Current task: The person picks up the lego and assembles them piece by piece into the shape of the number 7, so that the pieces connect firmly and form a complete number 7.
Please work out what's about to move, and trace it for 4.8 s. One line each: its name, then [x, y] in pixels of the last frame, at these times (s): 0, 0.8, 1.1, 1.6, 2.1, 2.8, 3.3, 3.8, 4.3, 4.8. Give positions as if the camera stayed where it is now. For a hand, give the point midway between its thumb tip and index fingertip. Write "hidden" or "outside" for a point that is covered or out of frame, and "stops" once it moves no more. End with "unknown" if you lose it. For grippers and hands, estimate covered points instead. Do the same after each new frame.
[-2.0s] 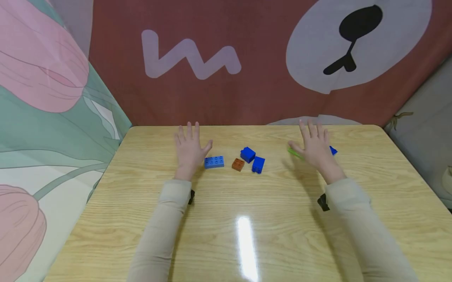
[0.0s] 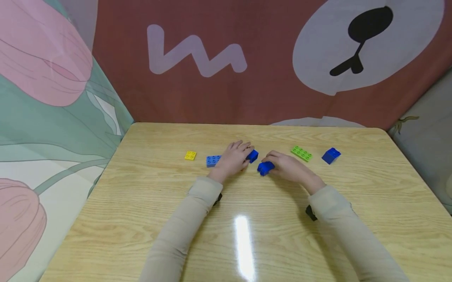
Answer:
dark blue lego brick: [252, 156] [251, 159] [249, 158] [246, 153] [243, 148] [244, 148] [252, 150] stops
dark blue lego brick: [265, 168] [267, 165] [267, 163] [264, 161] [261, 160] [255, 161] stops
left hand: [255, 154] [252, 158] [251, 157] [247, 151] [247, 146] [247, 144] [255, 149] stops
right hand: [268, 168] [270, 166] [271, 163] [268, 161] [265, 160] [258, 153] stops

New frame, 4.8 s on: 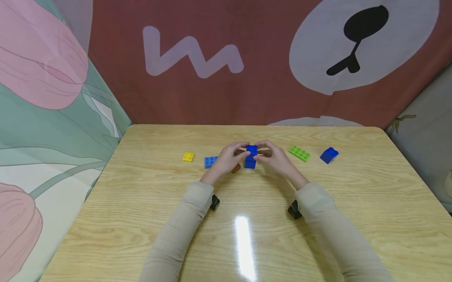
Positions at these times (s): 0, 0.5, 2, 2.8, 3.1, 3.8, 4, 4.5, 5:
right hand: [257, 151] [256, 151] [256, 153] [256, 153] [256, 153] [256, 152] [258, 152] [279, 139] [308, 134]

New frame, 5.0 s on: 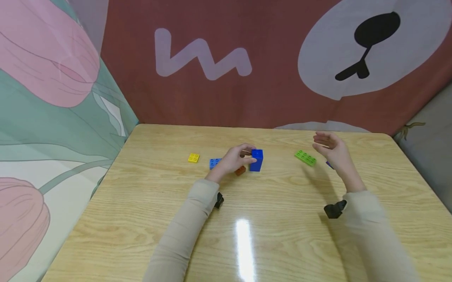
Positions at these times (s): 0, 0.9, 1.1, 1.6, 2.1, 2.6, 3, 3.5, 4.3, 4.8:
dark blue lego brick: [329, 164] [329, 164] [334, 161] [335, 161] [334, 159] [319, 149] [300, 145] [283, 142] [260, 144] [260, 146]
left hand: [258, 154] [258, 154] [258, 154] [258, 154] [258, 154] [258, 154] [258, 154] [256, 149] [259, 140] [258, 142]
right hand: [315, 138] [343, 148] [343, 150] [343, 156] [340, 158] [326, 145] [307, 142] [289, 139] [265, 142] [264, 143]

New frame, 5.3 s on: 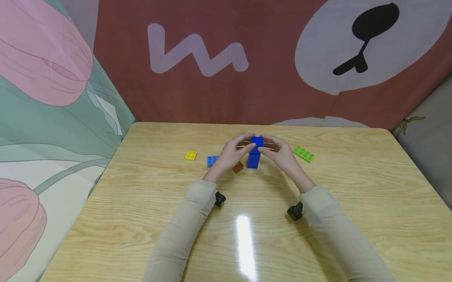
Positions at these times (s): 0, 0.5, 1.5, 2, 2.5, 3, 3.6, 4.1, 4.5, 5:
right hand: [262, 140] [260, 140] [260, 141] [260, 142] [260, 143] [259, 145] [259, 145] [259, 145] [261, 144] [290, 140]

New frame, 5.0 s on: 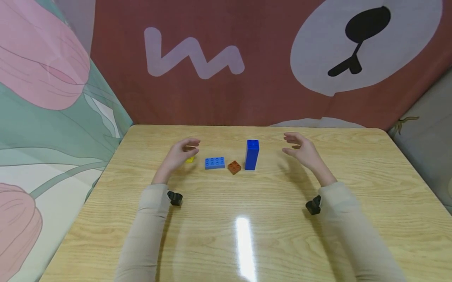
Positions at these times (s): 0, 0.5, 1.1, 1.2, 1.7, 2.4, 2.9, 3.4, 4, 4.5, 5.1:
lime green lego plate: [300, 154] [300, 154] [300, 154] [300, 154] [299, 154] [285, 138] [266, 132] [252, 138] [248, 141] stops
small yellow lego plate: [191, 159] [191, 159] [191, 159] [191, 159] [189, 158] [189, 157] [188, 157] [189, 159] [189, 159] [190, 159] [192, 148]
left hand: [201, 146] [196, 146] [188, 149] [187, 149] [187, 152] [189, 155] [191, 156] [192, 158] [192, 160] [193, 160] [195, 149]
right hand: [286, 141] [302, 146] [308, 154] [308, 155] [307, 156] [292, 139] [274, 134] [260, 139] [257, 141] stops

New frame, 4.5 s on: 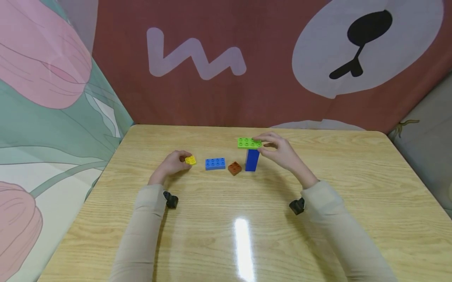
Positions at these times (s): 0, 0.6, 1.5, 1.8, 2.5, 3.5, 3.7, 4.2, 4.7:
small yellow lego plate: [191, 160] [193, 149] [202, 145] [210, 145] [213, 146] [221, 146] [224, 146] [228, 146] [229, 146]
left hand: [193, 161] [196, 150] [206, 145] [213, 146] [217, 147] [225, 147] [228, 146] [232, 147] [232, 147]

